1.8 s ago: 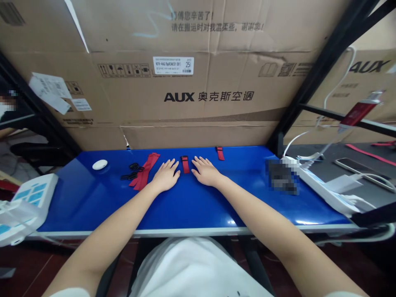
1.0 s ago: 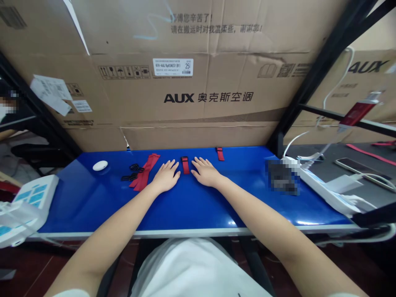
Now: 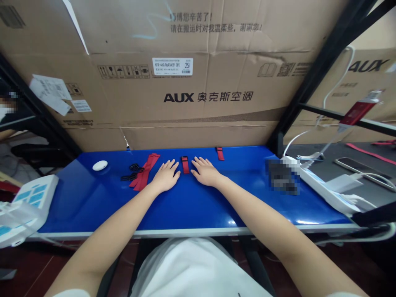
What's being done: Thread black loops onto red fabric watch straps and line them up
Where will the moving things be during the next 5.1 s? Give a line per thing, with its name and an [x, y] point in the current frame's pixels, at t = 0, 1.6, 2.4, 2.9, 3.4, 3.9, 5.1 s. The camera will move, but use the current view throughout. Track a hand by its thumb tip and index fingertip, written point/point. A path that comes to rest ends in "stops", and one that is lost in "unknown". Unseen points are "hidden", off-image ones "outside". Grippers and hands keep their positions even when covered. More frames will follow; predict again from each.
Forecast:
red fabric watch strap: [146, 172] [175, 163] [191, 171] [202, 171] [201, 172] [196, 172] [199, 170]
black plastic slider buckle: hidden hidden hidden [142, 164] [179, 170] [182, 172] hidden
left hand: [180, 171]/[179, 163] [177, 172]/[180, 171] [144, 166]/[134, 167] [148, 167]/[144, 163] [181, 171]/[181, 165] [184, 172]/[182, 167] [151, 166]/[145, 165]

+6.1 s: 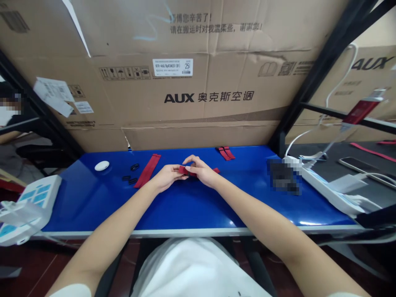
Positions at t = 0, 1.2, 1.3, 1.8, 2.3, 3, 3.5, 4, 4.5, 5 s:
red fabric watch strap: [191, 172] [188, 172] [188, 172] [184, 167] [184, 170] [184, 171] [182, 170] [184, 167] stops
left hand: [188, 173]/[188, 171] [188, 171]/[187, 169] [187, 174]/[186, 169] [173, 168]/[170, 168] [181, 161]/[177, 166] [187, 172]/[185, 168] [188, 175]/[187, 167] [187, 173]/[182, 165] [186, 169]/[181, 166] [183, 168]/[180, 164]
right hand: [186, 168]/[184, 166] [185, 169]/[189, 166] [189, 166]/[189, 163] [199, 169]/[201, 167] [186, 169]/[189, 175] [185, 168]/[191, 174] [186, 171]/[192, 175] [186, 172]/[184, 165] [188, 173]/[183, 165] [189, 173]/[186, 164]

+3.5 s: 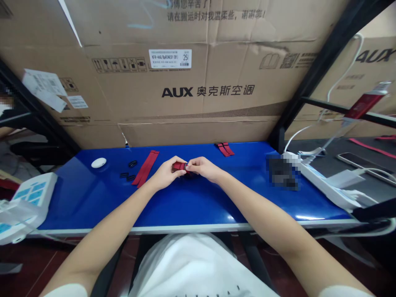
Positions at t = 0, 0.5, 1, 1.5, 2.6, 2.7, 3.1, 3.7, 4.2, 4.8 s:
left hand: [186, 172]/[186, 164] [186, 169]/[181, 161] [185, 166]/[179, 162] [182, 165]/[179, 161] [185, 171]/[190, 168] [187, 170]/[191, 167] [189, 168]/[190, 166] [179, 167]/[178, 159] stops
right hand: [185, 167]/[190, 172] [185, 169]/[182, 162] [186, 170]/[181, 161] [188, 169]/[185, 161] [193, 165]/[193, 156] stops

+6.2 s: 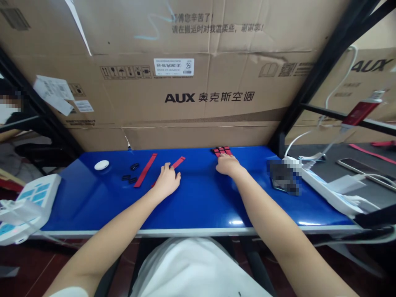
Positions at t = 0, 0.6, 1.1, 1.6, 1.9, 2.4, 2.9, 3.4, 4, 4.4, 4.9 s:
red fabric watch strap: [171, 168] [186, 177] [196, 172] [199, 174] [200, 173] [200, 173] [197, 171] [197, 171] [192, 172] [198, 170] [199, 168]
black plastic slider buckle: [135, 167] [135, 167] [135, 167] [135, 167] [135, 167] [142, 166] [176, 165] [179, 167] [186, 170] hidden hidden
left hand: [179, 173]/[175, 169] [141, 159]/[142, 158] [134, 182]/[133, 176] [128, 166]/[131, 163] [134, 164]/[133, 166] [151, 165]/[146, 166] [177, 164]/[174, 162] [178, 166]/[175, 163] [185, 174]/[181, 168] [166, 164]/[163, 162] [138, 174]/[130, 171]
right hand: [218, 166]/[216, 159] [194, 177]/[195, 173] [190, 177]/[189, 171] [190, 175]/[188, 175] [190, 175]/[188, 175] [189, 174]/[188, 174] [188, 169]/[189, 168] [189, 168]/[190, 168] [187, 170]/[187, 166] [187, 167]/[189, 168] [190, 162]/[193, 163]

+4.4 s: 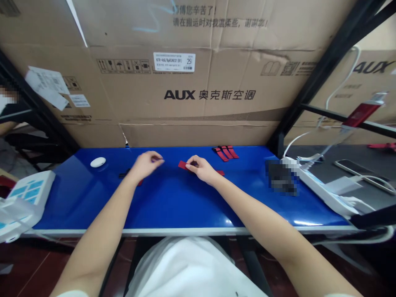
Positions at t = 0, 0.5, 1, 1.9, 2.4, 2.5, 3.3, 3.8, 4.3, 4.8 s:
red fabric watch strap: [198, 169] [199, 167] [197, 172] [188, 171] [186, 171] [186, 171] [189, 168] [183, 168] [186, 172] [182, 168]
black plastic loop: [132, 171] [133, 169] [173, 165] [179, 169] [181, 170] [181, 171] [183, 173] [179, 163] hidden hidden
left hand: [165, 162]/[162, 160] [136, 172]/[128, 168] [175, 164]/[176, 160] [187, 174]/[186, 169] [183, 171]/[185, 167] [184, 171]/[185, 167] [183, 174]/[183, 170] [178, 162]/[178, 162] [185, 165]/[183, 166] [187, 174]/[185, 167]
right hand: [186, 166]/[188, 166] [190, 160]/[193, 162] [185, 169]/[188, 169] [185, 167]/[187, 169] [187, 170]/[192, 171] [186, 170]/[192, 171] [198, 168]/[194, 163] [188, 168]/[187, 167] [188, 170]/[191, 174] [188, 169]/[191, 172]

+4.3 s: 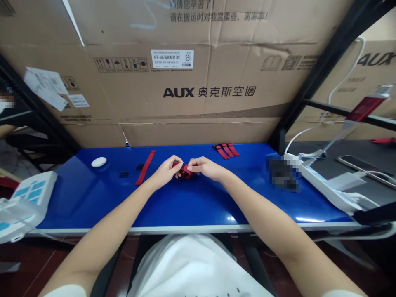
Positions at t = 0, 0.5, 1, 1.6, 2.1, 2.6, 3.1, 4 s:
red fabric watch strap: [185, 171] [181, 167] [182, 167] [185, 169] [184, 166] [185, 164] [189, 163] [184, 163]
left hand: [185, 164]/[182, 165] [186, 173]/[184, 166] [188, 170]/[187, 164] [188, 174]/[191, 169] [187, 170]/[185, 163] [186, 168]/[184, 162] [185, 166]/[179, 163] [179, 164]/[177, 160]
right hand: [187, 169]/[191, 173] [187, 168]/[190, 171] [187, 167]/[188, 169] [188, 171]/[192, 172] [183, 174]/[179, 159] [182, 171]/[185, 163] stops

